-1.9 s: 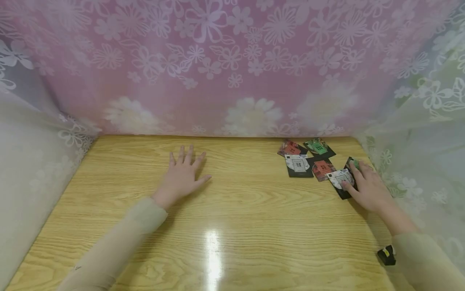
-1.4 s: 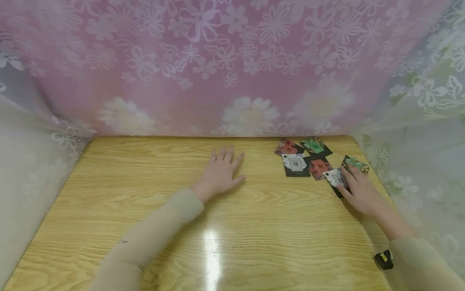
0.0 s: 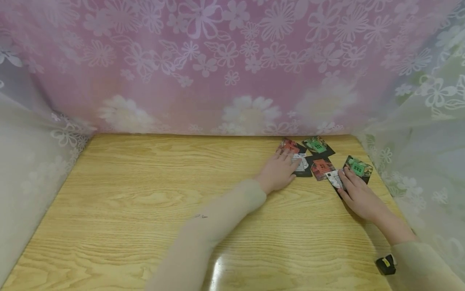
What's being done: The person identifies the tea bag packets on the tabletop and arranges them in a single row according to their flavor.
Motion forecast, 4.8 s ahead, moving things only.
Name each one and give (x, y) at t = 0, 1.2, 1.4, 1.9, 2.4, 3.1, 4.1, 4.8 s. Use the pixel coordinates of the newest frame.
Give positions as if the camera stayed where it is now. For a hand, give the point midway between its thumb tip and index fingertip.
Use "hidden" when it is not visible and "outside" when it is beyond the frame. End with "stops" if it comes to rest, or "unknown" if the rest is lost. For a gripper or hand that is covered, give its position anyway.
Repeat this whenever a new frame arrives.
white and black tea bag packet: (299, 165) (284, 171) (277, 172) (255, 173) (234, 174) (192, 169) (159, 165) (157, 163)
left hand: (304, 167) (293, 172) (285, 174) (264, 174) (243, 175) (202, 171) (166, 166) (168, 164)

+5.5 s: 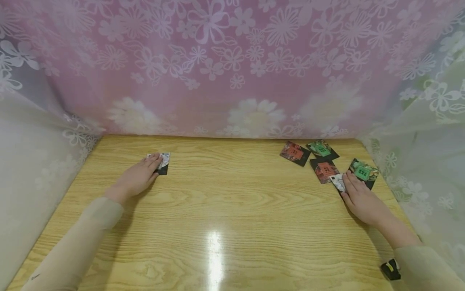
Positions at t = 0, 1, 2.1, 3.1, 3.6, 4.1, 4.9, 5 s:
white and black tea bag packet: (346, 187) (346, 187) (343, 194) (300, 197) (275, 184) (251, 175) (216, 166) (212, 165)

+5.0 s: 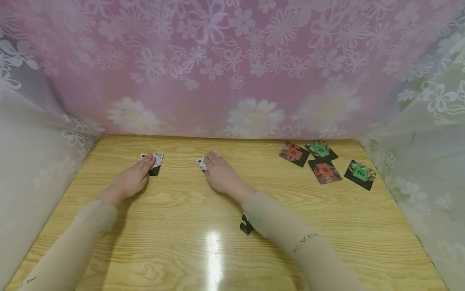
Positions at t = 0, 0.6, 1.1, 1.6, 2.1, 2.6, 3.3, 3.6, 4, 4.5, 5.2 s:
white and black tea bag packet: (211, 166) (195, 166) (194, 165) (192, 166) (188, 165) stops
right hand: (210, 164) (194, 163) (201, 159) (196, 165) (192, 164) unknown

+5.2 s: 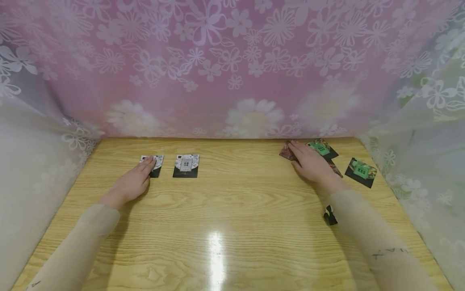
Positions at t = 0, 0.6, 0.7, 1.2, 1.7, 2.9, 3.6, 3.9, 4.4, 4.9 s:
red and black tea bag packet: (294, 153) (295, 152) (293, 153) (285, 156) (274, 158) (239, 160) (224, 161) stops
right hand: (293, 153) (299, 153) (298, 153) (287, 155) (275, 156) (240, 159) (225, 161) (229, 157) (227, 162) (224, 164)

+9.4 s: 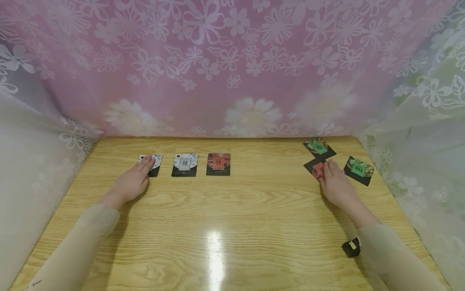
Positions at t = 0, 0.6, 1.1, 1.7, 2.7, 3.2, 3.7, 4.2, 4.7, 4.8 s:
red and black tea bag packet: (320, 169) (304, 171) (286, 166) (271, 161) (269, 160) (267, 160) (259, 162) (255, 165) stops
right hand: (326, 170) (310, 170) (291, 165) (276, 159) (267, 157) (266, 159) (258, 163) (255, 167) (261, 163) (260, 163)

